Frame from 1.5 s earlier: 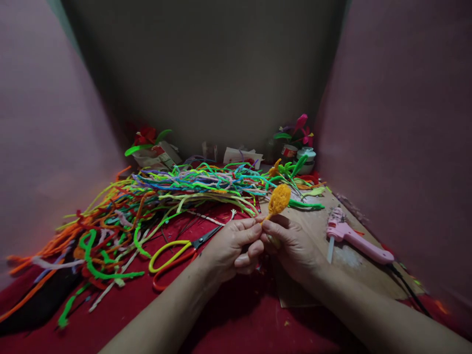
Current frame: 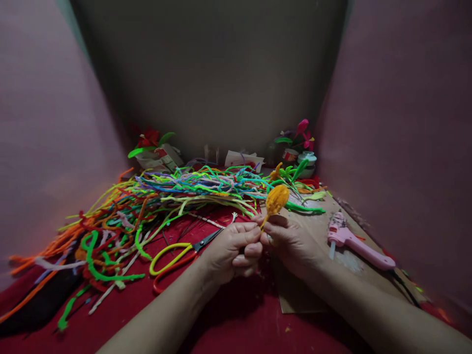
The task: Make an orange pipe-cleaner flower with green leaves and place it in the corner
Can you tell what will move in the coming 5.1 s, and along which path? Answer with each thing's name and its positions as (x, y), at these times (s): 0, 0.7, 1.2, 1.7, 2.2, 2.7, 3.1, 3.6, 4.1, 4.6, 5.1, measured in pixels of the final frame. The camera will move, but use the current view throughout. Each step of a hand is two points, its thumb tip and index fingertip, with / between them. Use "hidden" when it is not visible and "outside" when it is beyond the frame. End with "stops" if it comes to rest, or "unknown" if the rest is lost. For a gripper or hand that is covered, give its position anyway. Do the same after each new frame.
orange pipe-cleaner flower bud on a stem: (276, 202) (273, 200) (272, 202) (270, 202) (267, 204) (270, 204) (267, 205) (272, 206) (273, 206) (274, 210) (273, 204)
left hand: (262, 229)/(265, 243) (263, 227)/(266, 237) (260, 228)/(258, 240) (257, 228)/(258, 237) (256, 231)/(257, 240) (267, 248)/(266, 242) (260, 242)/(262, 247) (256, 229)/(257, 248) (258, 230)/(263, 244) (251, 239)/(262, 239) (258, 227)/(255, 241)
right hand: (264, 225)/(259, 222) (262, 220)/(258, 219) (260, 225)/(256, 222) (259, 226)/(255, 224) (257, 228)/(254, 231) (258, 225)/(257, 227) (256, 229)/(253, 232) (257, 228)/(253, 228) (258, 224)/(253, 225) (255, 229)/(250, 227) (259, 229)/(251, 223)

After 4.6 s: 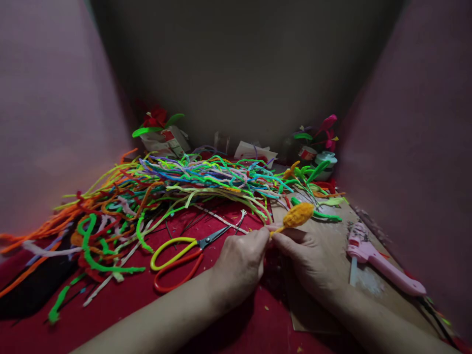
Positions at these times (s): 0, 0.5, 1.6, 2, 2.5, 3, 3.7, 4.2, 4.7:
orange pipe-cleaner flower bud on a stem: (296, 216) (299, 210) (295, 212) (294, 210) (293, 209) (290, 209) (295, 211) stops
left hand: (266, 245)/(277, 245) (280, 235)/(275, 251) (277, 237)/(288, 242) (279, 236)/(272, 250) (276, 236)/(274, 250) (274, 235)/(274, 249) (275, 242)/(274, 254) (273, 244)/(275, 249) (278, 239)/(281, 254)
right hand: (274, 235)/(267, 232) (279, 236)/(269, 228) (278, 234)/(266, 228) (277, 233)/(266, 224) (277, 233)/(266, 226) (276, 231)/(273, 243) (276, 230)/(269, 228) (277, 230)/(271, 235) (279, 233)/(266, 229)

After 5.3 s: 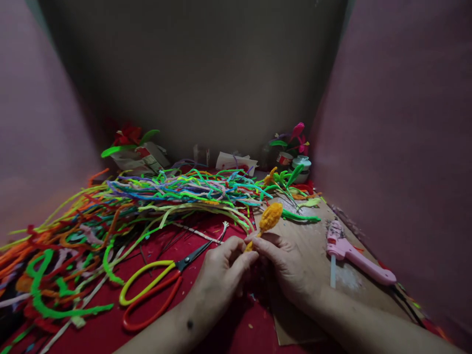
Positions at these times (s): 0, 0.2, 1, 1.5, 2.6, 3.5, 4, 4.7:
left hand: (254, 253)/(251, 262) (247, 256)/(251, 267) (252, 249)/(252, 263) (249, 262)/(249, 261) (253, 252)/(253, 270) (251, 251)/(261, 256) (254, 250)/(254, 268) (252, 264)/(250, 257)
right hand: (254, 241)/(248, 249) (252, 243)/(243, 247) (254, 246)/(242, 239) (253, 244)/(243, 242) (256, 246)/(241, 239) (255, 245)/(253, 270) (255, 246)/(256, 268) (255, 246)/(245, 241)

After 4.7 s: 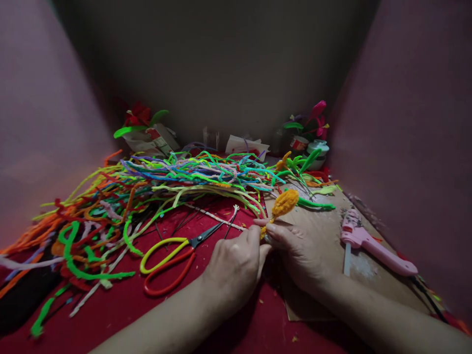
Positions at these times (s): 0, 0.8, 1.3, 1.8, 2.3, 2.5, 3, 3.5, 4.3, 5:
left hand: (264, 245)/(261, 239) (252, 244)/(259, 243) (253, 242)/(262, 240) (268, 232)/(269, 248) (266, 246)/(269, 249) (265, 239)/(269, 251) (271, 236)/(270, 251) (270, 238)/(272, 257) (268, 231)/(266, 248) (267, 232)/(266, 242)

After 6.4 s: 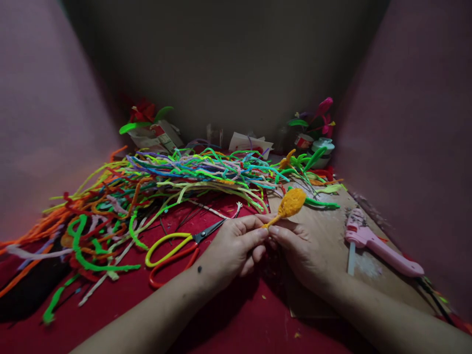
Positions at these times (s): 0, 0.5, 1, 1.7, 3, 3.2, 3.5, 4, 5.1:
orange pipe-cleaner flower bud on a stem: (291, 205) (289, 202) (294, 200) (290, 201) (291, 206) (291, 206) (290, 200) (288, 195) (293, 199)
left hand: (273, 229)/(273, 238) (273, 233)/(274, 249) (270, 224)/(269, 233) (242, 206)/(247, 211) (269, 236)/(278, 238) (267, 233)/(280, 237) (269, 231)/(270, 244) (271, 228)/(270, 241) (268, 228)/(272, 242)

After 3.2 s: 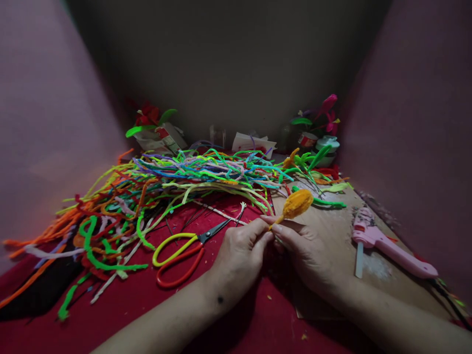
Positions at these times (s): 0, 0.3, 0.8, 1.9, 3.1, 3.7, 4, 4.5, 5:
orange pipe-cleaner flower bud on a stem: (296, 206) (294, 200) (292, 195) (297, 198) (301, 205) (301, 199) (298, 200) stops
left hand: (272, 233)/(285, 237) (273, 231)/(275, 244) (276, 228)/(275, 241) (273, 227)/(277, 242) (266, 235)/(273, 238) (280, 237)/(273, 257) (279, 239)/(280, 258) (278, 236)/(283, 256) (274, 229)/(274, 247)
right hand: (275, 226)/(263, 222) (275, 225)/(260, 217) (275, 228)/(264, 218) (274, 227)/(261, 219) (273, 230)/(266, 221) (280, 230)/(270, 215) (279, 232)/(269, 221) (277, 229)/(268, 227) (275, 231)/(267, 233)

